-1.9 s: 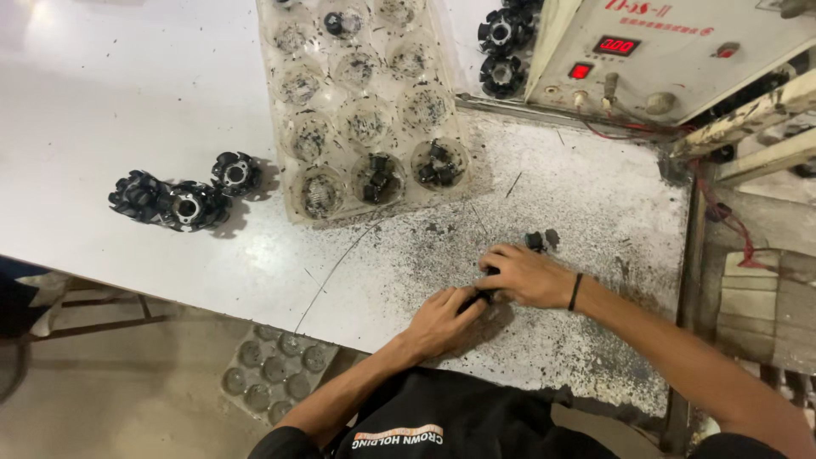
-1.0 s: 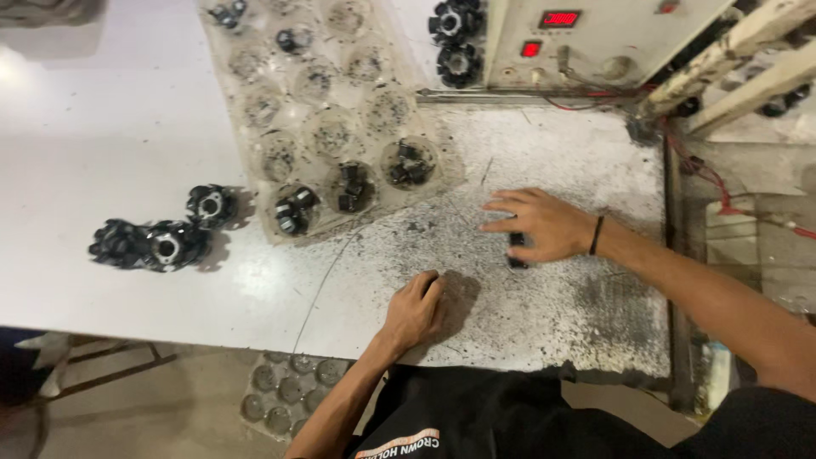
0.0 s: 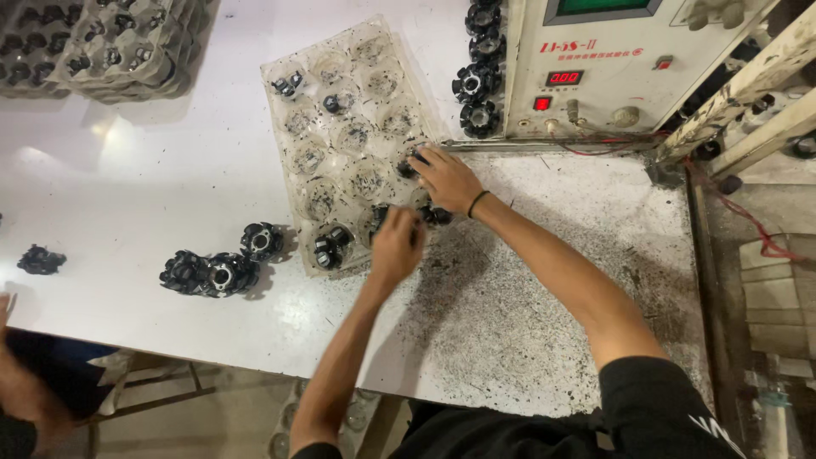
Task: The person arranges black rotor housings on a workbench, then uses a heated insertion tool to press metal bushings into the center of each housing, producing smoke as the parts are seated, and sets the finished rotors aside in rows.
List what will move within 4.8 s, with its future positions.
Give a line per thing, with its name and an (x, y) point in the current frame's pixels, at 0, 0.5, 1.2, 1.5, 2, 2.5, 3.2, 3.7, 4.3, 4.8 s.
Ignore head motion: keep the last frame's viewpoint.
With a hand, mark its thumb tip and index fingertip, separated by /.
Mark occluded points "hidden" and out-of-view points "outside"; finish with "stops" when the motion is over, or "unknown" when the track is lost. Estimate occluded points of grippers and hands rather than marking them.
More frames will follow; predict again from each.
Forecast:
clear plastic tray: (353, 143) (341, 132) (284, 60) stops
small black plastic parts: (411, 164) (336, 41) (336, 41) (336, 41) (336, 41) (336, 41) (336, 41) hidden hidden hidden
small black plastic parts: (413, 232) (286, 49) (286, 49) (286, 49) (286, 49) (286, 49) (286, 49) hidden hidden hidden
black rotor housing: (261, 241) (261, 241) (261, 241) (256, 216) (469, 195) (449, 212) (539, 238) (551, 226) (551, 209) (551, 209)
black rotor housing: hidden hidden hidden hidden hidden hidden (463, 290) (572, 294) (558, 254) (561, 254)
black rotor housing: hidden hidden hidden hidden hidden hidden (438, 238) (438, 238) (491, 274) (556, 308)
black rotor housing: (224, 275) (224, 275) (224, 275) (224, 275) (214, 259) (322, 245) (366, 241) stops
black rotor housing: (184, 272) (184, 272) (184, 272) (184, 272) (170, 256) (285, 223) (331, 213) stops
left hand: (429, 214)/(422, 208) (366, 252)/(356, 191) (271, 159)/(236, 126) (244, 219)/(213, 181) (153, 232)/(97, 241) (298, 220)/(262, 209) (468, 314)/(471, 293) (564, 241)/(572, 212) (508, 299)/(497, 251) (554, 273)/(566, 248)
right hand: (397, 173)/(387, 141) (416, 221)/(418, 205) (308, 140)/(302, 114) (331, 188)/(321, 145) (426, 223)/(420, 192) (410, 241)/(410, 201) (564, 255)/(549, 227) (553, 311)/(577, 292) (548, 271)/(568, 260) (550, 334)/(566, 317)

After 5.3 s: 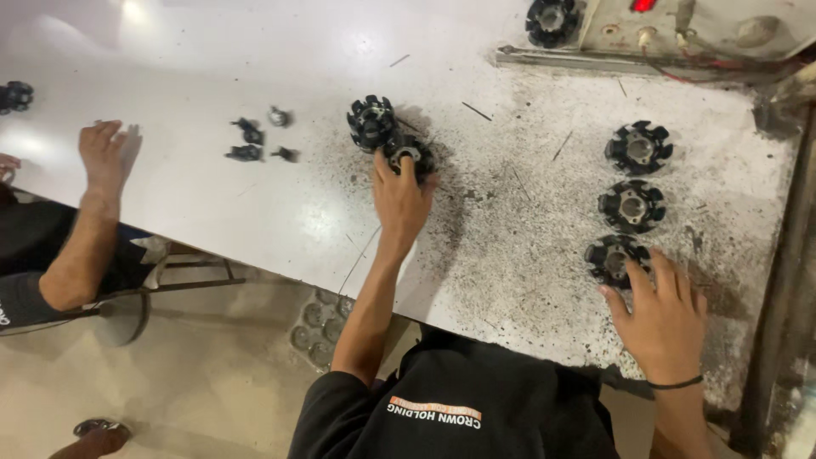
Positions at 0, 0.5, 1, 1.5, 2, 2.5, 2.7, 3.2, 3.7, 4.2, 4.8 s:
black rotor housing: (407, 158) (538, 325) (596, 334) (601, 328) stops
black rotor housing: hidden (433, 179) (433, 179) (485, 194) (542, 150) (539, 144) (550, 143) stops
black rotor housing: (371, 121) (371, 121) (371, 121) (371, 121) (407, 132) (537, 228) (546, 201) (547, 198) (556, 192) stops
black rotor housing: hidden hidden hidden hidden hidden (363, 126) (363, 126) (384, 131) (541, 258) (546, 251) (548, 248)
black rotor housing: hidden hidden hidden hidden hidden hidden hidden hidden (388, 122) (393, 135) (534, 304)
left hand: (440, 170)/(409, 157) (517, 341)/(541, 323) (582, 276)/(609, 253) (458, 183)/(445, 156) (421, 154)/(413, 129) (543, 169)/(552, 132) (547, 161)/(556, 115) (414, 141)/(390, 128) (416, 136)/(399, 112) (423, 142)/(400, 140) (442, 205)/(442, 196)
right hand: (606, 291)/(630, 267) (612, 316)/(617, 289) (592, 355)/(615, 345) (491, 240)/(505, 204) (559, 171)/(537, 153) (520, 254)/(540, 223) (528, 235)/(547, 215) (533, 229)/(551, 208) (516, 281)/(533, 247) (530, 274)/(551, 254) (521, 318)/(544, 298)

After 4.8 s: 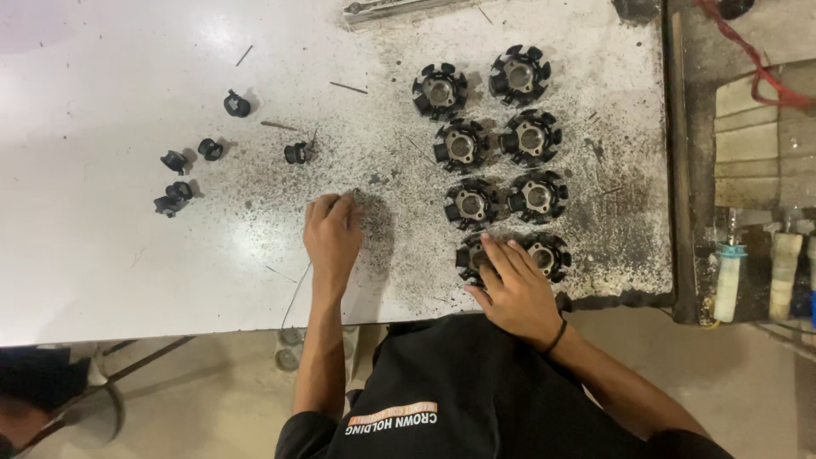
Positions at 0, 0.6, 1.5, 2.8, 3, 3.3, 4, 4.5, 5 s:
white soldering iron with teal collar: (728, 272) (729, 279) (618, 292) (628, 339) (626, 340) (736, 345) (753, 285) stops
blue soldering iron with cream collar: hidden outside hidden hidden hidden hidden outside (812, 361) outside
thin solder wire: (300, 283) (557, 288) (653, 274) (541, 232) (542, 232) (567, 229) (554, 265) (649, 271) (647, 286)
left hand: (353, 204)/(349, 195) (474, 264)/(474, 272) (600, 297)/(612, 290) (517, 266)/(524, 256) (517, 266)/(525, 257) (527, 260)/(535, 252) (517, 264)/(529, 263) (599, 293)/(613, 287) (594, 305)/(608, 301)
right hand: (466, 291)/(480, 263) (735, 287)/(760, 287) (638, 309)/(632, 255) (603, 311)/(607, 294) (603, 314)/(607, 297) (734, 324)/(730, 305) outside (781, 359)/(815, 367) outside

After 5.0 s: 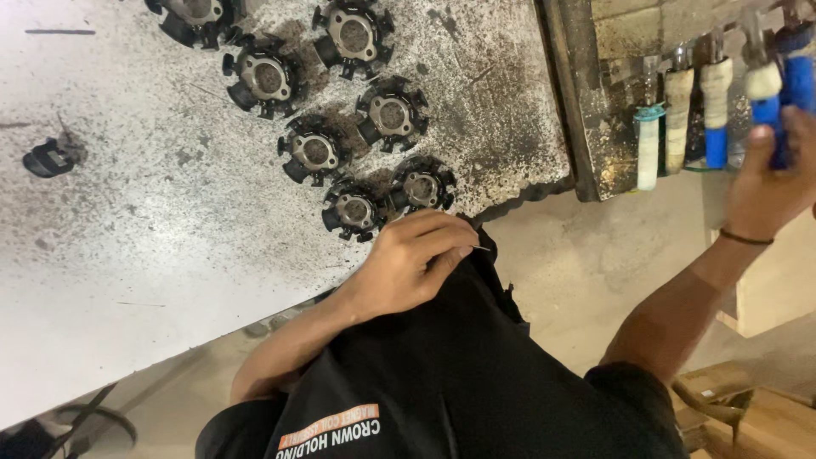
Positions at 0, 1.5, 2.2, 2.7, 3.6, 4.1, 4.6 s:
blue soldering iron with cream collar: (765, 102) hidden hidden hidden hidden (693, 70) (693, 70)
blue soldering iron: (798, 64) (512, 228) (492, 243) (505, 218) (410, 188) (443, 104) (373, 87)
thin solder wire: (481, 247) (392, 200) (390, 204) (345, 210) hidden hidden (309, 45)
left hand: (459, 249)/(470, 242) (379, 217)/(386, 199) (379, 219)/(381, 203) (330, 227)/(337, 203) (349, 160)/(344, 131) (217, 71)/(213, 39) (293, 76)/(296, 50)
right hand: (760, 136)/(779, 112) (513, 243)/(504, 208) (491, 249)/(501, 223) (495, 220)/(494, 194) (402, 186)/(402, 154) (452, 108)/(455, 78) (370, 91)/(373, 57)

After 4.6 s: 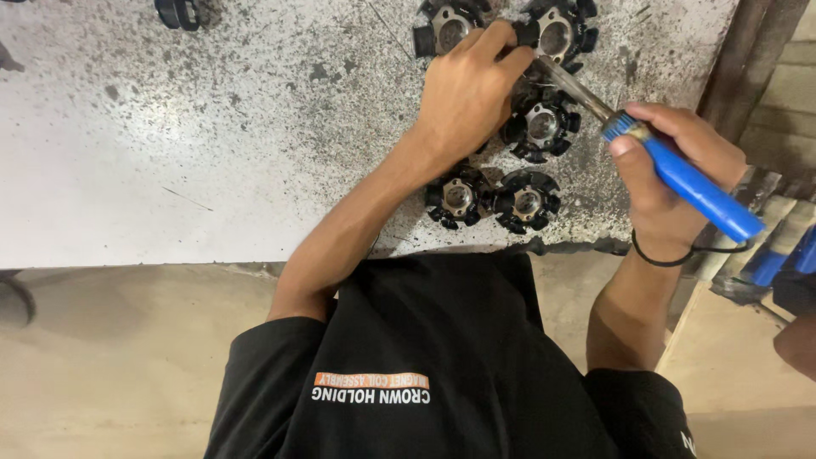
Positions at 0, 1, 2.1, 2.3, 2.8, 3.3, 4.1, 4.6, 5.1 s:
blue soldering iron: (644, 144) (667, 134) (694, 40) (688, 21) outside outside (541, 14) outside (548, 150)
thin solder wire: (535, 57) (528, 31) hidden hidden hidden hidden outside (399, 9) (409, 56)
left hand: (499, 74)/(523, 56) (488, 39)/(512, 24) unknown
right hand: (616, 138)/(634, 112) (652, 126)/(657, 102) (691, 32)/(702, 3) (679, 13)/outside outside outside (516, 11)/outside outside (532, 144)/(537, 114)

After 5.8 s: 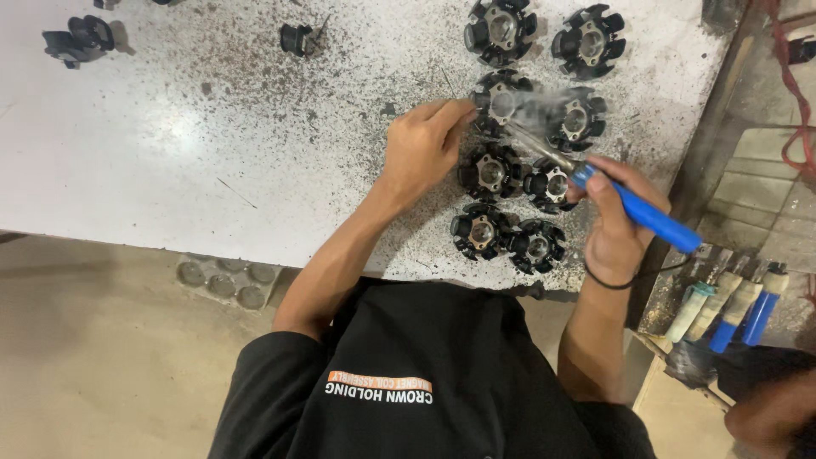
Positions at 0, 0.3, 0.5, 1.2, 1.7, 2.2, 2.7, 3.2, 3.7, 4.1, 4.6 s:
blue soldering iron: (608, 190) (570, 262) (566, 262) (560, 259) (592, 256) (542, 325) (539, 325) (525, 331) (587, 319) (709, 362) (801, 349)
thin solder wire: (481, 110) (474, 172) (478, 182) (477, 182) (470, 212) (464, 240) (463, 242) (467, 244) (460, 246) (620, 319) (566, 292)
left hand: (468, 123)/(472, 111) (453, 179)/(466, 167) (462, 186)/(469, 178) (460, 193)/(470, 180) (453, 210)/(464, 196) (434, 247)/(459, 232) (442, 247)/(457, 237) (451, 251)/(460, 243) (451, 250)/(464, 241) (600, 303)/(616, 297) (558, 288)/(565, 288)
right hand: (587, 181)/(588, 160) (556, 253)/(562, 229) (553, 256)/(558, 231) (542, 248)/(551, 225) (572, 250)/(576, 228) (530, 315)/(537, 298) (525, 314)/(532, 297) (511, 314)/(522, 298) (572, 306)/(577, 287) (704, 355)/(717, 348) outside/(784, 349)

